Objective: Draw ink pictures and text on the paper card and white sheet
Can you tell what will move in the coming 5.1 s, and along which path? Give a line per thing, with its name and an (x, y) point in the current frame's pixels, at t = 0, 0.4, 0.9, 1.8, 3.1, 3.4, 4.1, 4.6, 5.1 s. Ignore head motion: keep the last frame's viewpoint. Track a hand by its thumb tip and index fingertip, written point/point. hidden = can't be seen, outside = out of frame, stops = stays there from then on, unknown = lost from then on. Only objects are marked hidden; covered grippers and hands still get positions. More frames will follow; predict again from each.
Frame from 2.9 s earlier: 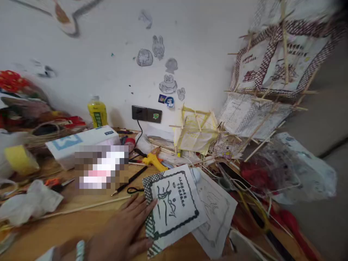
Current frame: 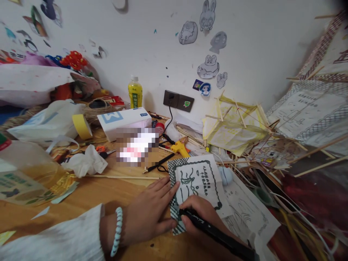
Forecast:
black marker pen: (217, 234) (217, 236) (221, 235) (224, 235) (227, 240) (225, 241) (226, 239) (226, 243) (225, 243)
left hand: (173, 223)/(179, 185) (173, 225)/(179, 184) (174, 226)/(178, 184) (173, 231)/(178, 185) (174, 237)/(179, 184) (174, 236)/(178, 184) (174, 227)/(177, 179) (172, 228)/(177, 180) (166, 212)/(177, 181)
right hand: (183, 216)/(179, 214) (175, 224)/(179, 226) (188, 212)/(182, 211) (190, 215)/(184, 214) (188, 221)/(185, 225) (183, 230)/(184, 236) (188, 220)/(185, 223) (182, 223)/(184, 231) (179, 232)/(183, 236)

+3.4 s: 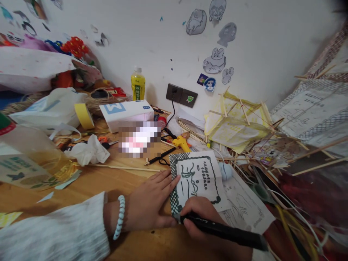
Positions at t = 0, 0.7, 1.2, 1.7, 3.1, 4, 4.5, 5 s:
black marker pen: (223, 231) (224, 229) (223, 232) (223, 233) (226, 241) (230, 233) (230, 233) (230, 221)
left hand: (174, 225)/(179, 177) (174, 216)/(178, 172) (172, 217)/(177, 174) (166, 203)/(178, 174) (170, 205)/(178, 175) stops
right hand: (183, 219)/(183, 225) (188, 210)/(185, 213) (182, 213)/(183, 221) (179, 221)/(183, 224) (179, 231)/(184, 234) (185, 218)/(188, 225) (187, 223)/(187, 226) unknown

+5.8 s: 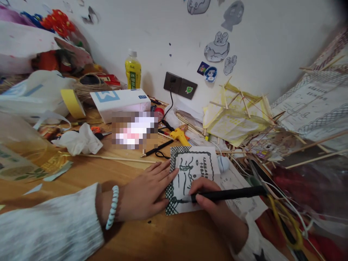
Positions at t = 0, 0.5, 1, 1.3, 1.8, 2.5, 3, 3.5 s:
paper card with green ink drawing: (194, 178) (194, 179) (193, 179) (193, 179) (193, 179) (192, 179) (187, 177) (178, 151)
black marker pen: (227, 194) (217, 199) (218, 194) (219, 194) (217, 191) (219, 191) (231, 184) (221, 178)
left hand: (164, 200)/(178, 172) (164, 200)/(178, 173) (164, 200)/(177, 173) (164, 200)/(177, 173) (165, 200)/(177, 173) (165, 200)/(177, 173) (166, 176)/(177, 160) (169, 191)/(172, 152)
right hand: (193, 196)/(192, 198) (186, 202)/(186, 207) (188, 204)/(193, 211) (188, 199)/(189, 204) (189, 202)/(194, 208) (191, 199)/(196, 207) (206, 174)/(201, 181) (214, 169)/(195, 171)

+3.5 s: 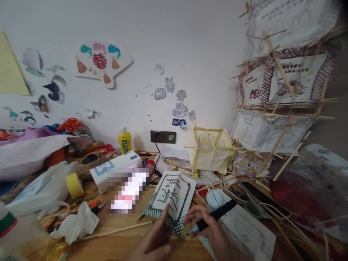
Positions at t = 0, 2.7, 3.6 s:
paper card with green ink drawing: (171, 201) (159, 260) outside
black marker pen: (213, 216) (221, 224) (219, 229)
left hand: (168, 252)/(167, 203) outside outside
right hand: (204, 209)/(190, 217) (199, 234)/(200, 239) (195, 248)/(202, 259)

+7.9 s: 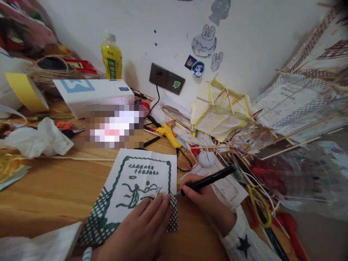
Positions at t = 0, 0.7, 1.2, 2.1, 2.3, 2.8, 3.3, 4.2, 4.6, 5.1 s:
paper card with green ink drawing: (138, 193) (137, 195) (136, 198) (136, 199) (135, 202) stops
black marker pen: (208, 181) (207, 184) (209, 178) (208, 180) (209, 179) (207, 184) (211, 181) (211, 188) (211, 192) (214, 185)
left hand: (158, 246)/(173, 209) (171, 252)/(174, 212) (172, 251)/(173, 214) (173, 250)/(173, 216) (174, 249)/(172, 220) (174, 252)/(173, 223) (172, 249)/(175, 217) (164, 244)/(175, 215) (172, 244)/(175, 214) (173, 252)/(173, 215)
right hand: (180, 187)/(182, 192) (179, 189)/(178, 190) (184, 185)/(185, 189) (181, 188)/(184, 193) (182, 185)/(184, 189) (179, 189)/(178, 191) (184, 184)/(183, 187) (182, 184)/(180, 187) (182, 191)/(179, 196) (186, 182)/(184, 186)

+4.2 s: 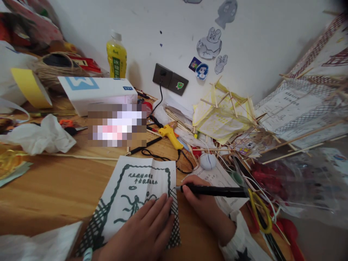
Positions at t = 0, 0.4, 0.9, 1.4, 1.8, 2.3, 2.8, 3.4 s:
black marker pen: (213, 191) (213, 196) (216, 188) (213, 198) (218, 190) (213, 198) (216, 197) (216, 193)
left hand: (164, 247)/(175, 218) (172, 247)/(176, 216) (173, 256)/(173, 217) (173, 252)/(176, 215) (174, 253)/(175, 216) (173, 253)/(176, 215) (173, 255)/(175, 216) (171, 256)/(175, 218)
right hand: (183, 186)/(181, 189) (183, 193)/(180, 198) (187, 184)/(185, 188) (182, 196)/(178, 202) (188, 187)/(186, 192) (182, 197)/(180, 204) (185, 197)/(183, 205) (186, 192)/(184, 199)

